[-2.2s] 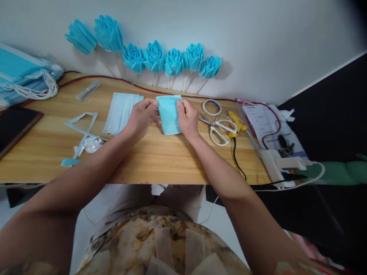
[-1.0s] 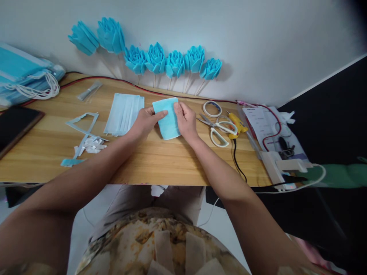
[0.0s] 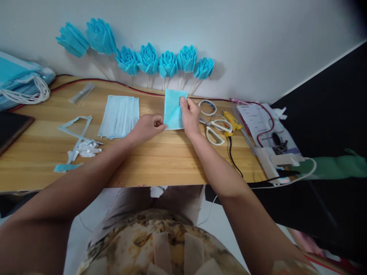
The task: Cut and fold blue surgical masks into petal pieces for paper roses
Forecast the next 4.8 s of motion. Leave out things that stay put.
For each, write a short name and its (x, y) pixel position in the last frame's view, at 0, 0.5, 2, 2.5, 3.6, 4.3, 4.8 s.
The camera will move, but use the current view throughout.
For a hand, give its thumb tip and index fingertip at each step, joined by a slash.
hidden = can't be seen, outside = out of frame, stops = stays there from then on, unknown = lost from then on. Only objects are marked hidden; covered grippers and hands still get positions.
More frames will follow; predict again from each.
blue mask fabric piece: (174, 109) (175, 110) (160, 119) (162, 119) (165, 118) (164, 113) (172, 112)
left hand: (167, 126)/(159, 130) (170, 124)/(164, 128) (162, 110)/(161, 114) (164, 111)/(162, 115) (159, 106)/(153, 122) (164, 113)/(156, 119) (167, 119)/(159, 125)
right hand: (183, 95)/(185, 110) (183, 96)/(184, 110) (167, 103)/(173, 119) (166, 105)/(174, 119) (172, 102)/(177, 118) (172, 101)/(171, 113) (171, 103)/(171, 110)

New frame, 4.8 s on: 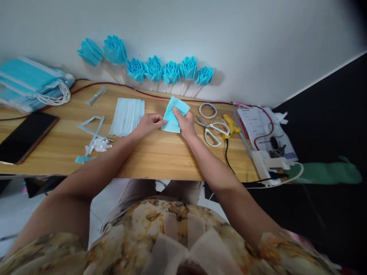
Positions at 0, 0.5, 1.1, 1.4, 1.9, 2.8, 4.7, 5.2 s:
blue mask fabric piece: (174, 115) (178, 111) (175, 115) (175, 116) (171, 119) (154, 115) (172, 113) (170, 117)
left hand: (169, 121)/(162, 126) (162, 115)/(160, 118) (170, 127)/(163, 131) (169, 130)/(160, 131) (167, 114)/(161, 127) (148, 98)/(145, 109) (169, 129)/(161, 131) (175, 136)/(162, 137)
right hand: (173, 107)/(173, 112) (182, 102)/(181, 107) (176, 106)/(175, 111) (174, 107)/(174, 113) (169, 109)/(173, 119) (152, 124)/(163, 130) (180, 102)/(175, 111) (173, 106)/(175, 117)

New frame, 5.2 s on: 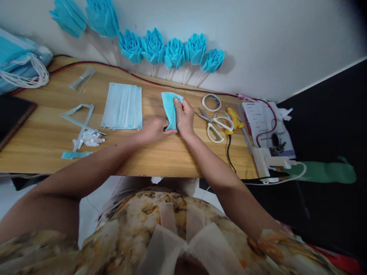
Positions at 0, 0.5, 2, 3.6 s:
blue mask fabric piece: (171, 109) (177, 107) (172, 110) (180, 105)
left hand: (176, 130)/(161, 131) (169, 106)/(166, 122) (174, 114)/(165, 116) unknown
right hand: (175, 96)/(176, 109) (184, 94)/(181, 106) (180, 94)/(181, 109) (183, 92)/(182, 103)

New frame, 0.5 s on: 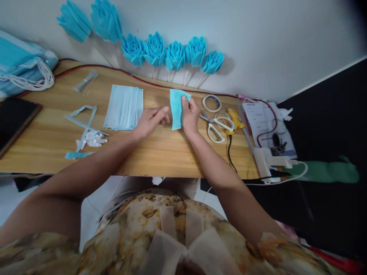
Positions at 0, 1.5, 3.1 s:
left hand: (170, 107)/(167, 123) (175, 114)/(166, 117) unknown

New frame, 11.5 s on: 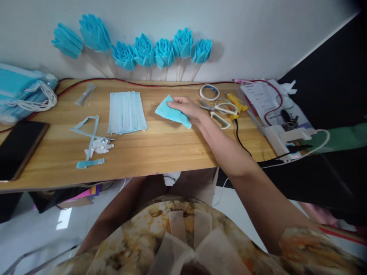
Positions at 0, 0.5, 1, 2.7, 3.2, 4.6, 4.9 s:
blue mask fabric piece: (172, 112) (171, 110) (172, 109) (175, 102) (172, 104) (163, 99) (163, 100)
right hand: (165, 99)/(168, 105) (163, 103)/(167, 107) (164, 99)/(168, 104) (169, 89)/(169, 99) (175, 88)/(177, 98) (179, 85)/(179, 95) (177, 85)/(176, 96)

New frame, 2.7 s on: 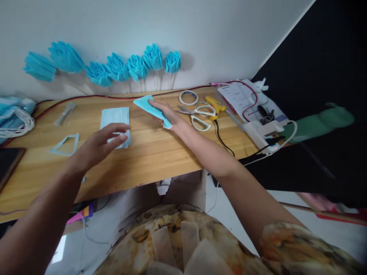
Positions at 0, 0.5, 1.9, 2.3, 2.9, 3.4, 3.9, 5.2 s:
blue mask fabric piece: (152, 110) (149, 113) (141, 108) (140, 110) (140, 109) (140, 108) (143, 103) (145, 115)
left hand: (126, 136)/(130, 130) (146, 107)/(145, 114) (122, 98)/(122, 108) unknown
right hand: (142, 99)/(146, 108) (149, 97)/(154, 106) (151, 94)/(156, 103) (150, 95)/(153, 104) (147, 98)/(154, 109) (147, 98)/(153, 108) (151, 93)/(156, 106) (145, 101)/(147, 107)

